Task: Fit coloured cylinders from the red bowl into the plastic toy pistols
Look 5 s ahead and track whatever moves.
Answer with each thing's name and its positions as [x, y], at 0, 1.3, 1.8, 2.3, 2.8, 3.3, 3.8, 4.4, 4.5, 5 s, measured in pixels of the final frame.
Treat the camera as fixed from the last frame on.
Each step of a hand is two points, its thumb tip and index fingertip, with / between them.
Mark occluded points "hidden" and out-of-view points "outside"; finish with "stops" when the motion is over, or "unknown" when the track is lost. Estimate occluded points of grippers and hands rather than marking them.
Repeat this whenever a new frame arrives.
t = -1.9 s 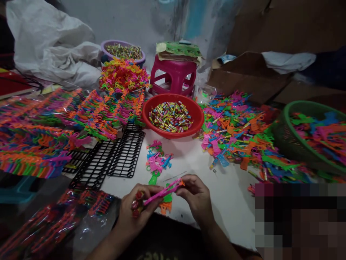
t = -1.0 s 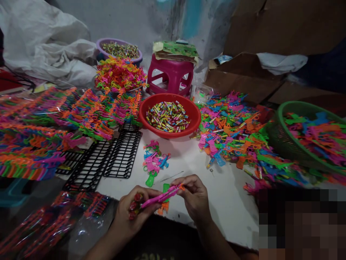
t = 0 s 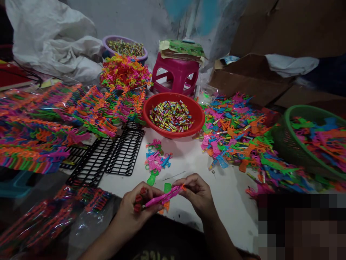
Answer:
pink toy pistol: [164, 196] [164, 195] [167, 195] [161, 185] [162, 189] [160, 188] [158, 174] [176, 167] [175, 166] [203, 153]
bunch of coloured cylinders: [141, 200] [141, 196] [144, 198] [138, 187] [141, 192] [141, 192] [138, 185] [144, 187] [149, 190] [147, 187]
left hand: [163, 203]/[150, 202] [164, 201]/[158, 197] [166, 204]/[159, 199] [158, 186]/[153, 185] [162, 193]/[159, 192] [162, 193]/[158, 196] [156, 181]/[156, 177] [158, 184]/[156, 180] [163, 189]/[161, 185] [158, 185]/[158, 184]
right hand: [180, 190]/[186, 185] [180, 188]/[186, 185] [178, 182]/[183, 175] [170, 186]/[169, 192] [171, 186]/[170, 193] [169, 184]/[172, 193] [163, 193]/[159, 185] [172, 177]/[172, 175] [172, 177]/[171, 175] [202, 164]/[201, 164]

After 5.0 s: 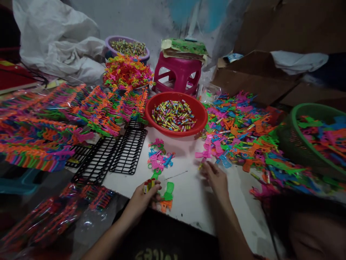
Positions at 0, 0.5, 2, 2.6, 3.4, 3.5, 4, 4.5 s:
pink toy pistol: [205, 152] [217, 153] [217, 153] [217, 153] [217, 153] [217, 153] hidden hidden
blue and pink toy pistol pair: [167, 160] [167, 157] [173, 178] [173, 182] [173, 174] [173, 174] [213, 155] [214, 153]
bunch of coloured cylinders: [149, 186] [143, 184] [152, 186] [156, 191] [156, 187] [156, 188] [146, 182] [141, 181]
left hand: [160, 184]/[160, 183] [154, 181]/[153, 180] [163, 182]/[162, 183] [165, 189]/[164, 197] [164, 187]/[164, 184] [165, 187]/[165, 185] [156, 178]/[157, 174] [150, 178]/[150, 173]
right hand: [205, 164]/[203, 164] [164, 162]/[168, 160] [163, 184]/[161, 183] [173, 191]/[166, 179] [171, 175]/[168, 174] [171, 176]/[169, 175] [207, 156]/[211, 154] [155, 170]/[160, 167]

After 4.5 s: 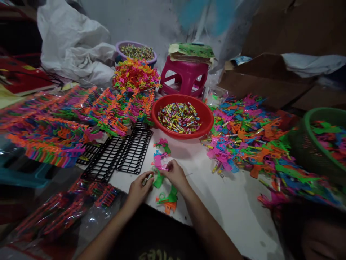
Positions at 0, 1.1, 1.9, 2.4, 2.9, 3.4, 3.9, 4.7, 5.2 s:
green toy pistol: [159, 178] [184, 173] [179, 179] [177, 183] [212, 160] [212, 160] [212, 160] hidden hidden
green and orange toy pistol pair: [170, 200] [170, 200] [170, 200] [170, 200] [170, 199] [173, 173] [172, 174] [210, 160] [210, 160]
bunch of coloured cylinders: [146, 180] [157, 182] [161, 190] [155, 184] [150, 178] [157, 186] [158, 189] hidden hidden
left hand: [155, 178]/[155, 172] [165, 181]/[167, 182] [171, 186]/[173, 184] [174, 189]/[178, 184] [157, 180]/[156, 169] [165, 182]/[163, 171] [165, 181]/[165, 178] [165, 178]/[166, 166] [161, 173]/[164, 168]
right hand: [160, 170]/[165, 167] [181, 169]/[182, 169] [177, 174]/[179, 175] [179, 172]/[176, 172] [169, 196]/[170, 182] [174, 170]/[170, 166] [171, 172]/[169, 167] [214, 127]/[216, 124] unknown

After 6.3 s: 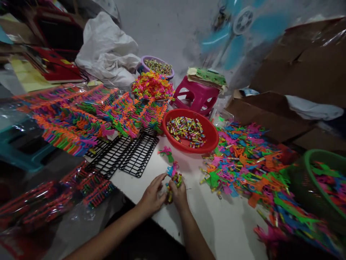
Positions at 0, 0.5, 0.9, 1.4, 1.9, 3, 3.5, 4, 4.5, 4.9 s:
bunch of coloured cylinders: [174, 187] [174, 185] [177, 182] [167, 193] [171, 192] [162, 186] [163, 192] [165, 188] [167, 186] [166, 194]
left hand: [167, 194]/[169, 176] [167, 191]/[174, 183] [159, 184]/[161, 183] [164, 198]/[166, 201] [175, 206]/[175, 197] [171, 195]/[173, 190] [170, 197]/[173, 199] [170, 187]/[173, 188] [172, 190]/[174, 192] [172, 206]/[172, 203]
right hand: [171, 181]/[172, 179] [169, 179]/[171, 177] [171, 177]/[172, 181] [167, 206]/[163, 204] [179, 172]/[179, 178] [175, 178]/[167, 172] [168, 209]/[159, 193] [169, 193]/[167, 173] [169, 204]/[168, 176] [172, 196]/[167, 175]

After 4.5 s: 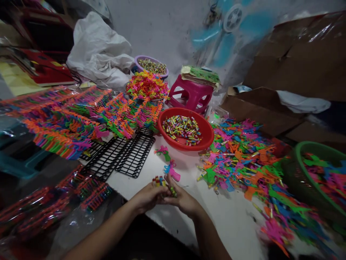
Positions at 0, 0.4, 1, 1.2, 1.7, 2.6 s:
pink and blue toy pistol pair: [172, 171] [172, 171] [171, 176] [172, 177] [192, 175] [200, 170]
green and pink toy pistol pair: [164, 152] [164, 152] [164, 152] [164, 152] [164, 152] [173, 171]
bunch of coloured cylinders: [163, 184] [162, 192] [156, 183] [157, 185] [157, 187] [156, 179]
left hand: [168, 188]/[170, 189] [169, 204]/[168, 200] [163, 186]/[163, 177] [164, 189]/[165, 179] [165, 188]/[166, 183] [162, 181]/[162, 176]
right hand: [165, 202]/[164, 174] [169, 194]/[163, 174] [171, 174]/[170, 183] [170, 176]/[172, 186] [193, 171]/[192, 182] [171, 174]/[169, 182]

